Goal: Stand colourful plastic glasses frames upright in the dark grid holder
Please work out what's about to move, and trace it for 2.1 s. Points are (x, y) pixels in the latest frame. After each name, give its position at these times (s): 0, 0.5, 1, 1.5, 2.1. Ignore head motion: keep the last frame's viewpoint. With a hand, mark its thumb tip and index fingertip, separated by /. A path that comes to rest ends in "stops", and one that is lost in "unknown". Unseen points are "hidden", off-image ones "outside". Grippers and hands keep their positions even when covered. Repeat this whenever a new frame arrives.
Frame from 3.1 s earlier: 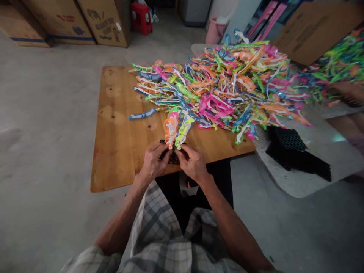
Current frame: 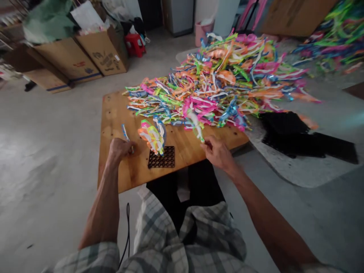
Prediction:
blue and white glasses frame: (126, 134) (121, 134) (128, 134) (123, 136) (134, 149)
green and white glasses frame: (196, 125) (196, 130) (188, 128) (190, 131) (181, 146)
left hand: (135, 143)/(131, 147) (143, 145)/(144, 147) (148, 146)/(148, 149) (145, 148)/(146, 148) (155, 161)/(155, 158)
right hand: (203, 146)/(202, 144) (177, 148)/(181, 149) (173, 145)/(175, 146) (173, 148)/(175, 148) (163, 160)/(166, 163)

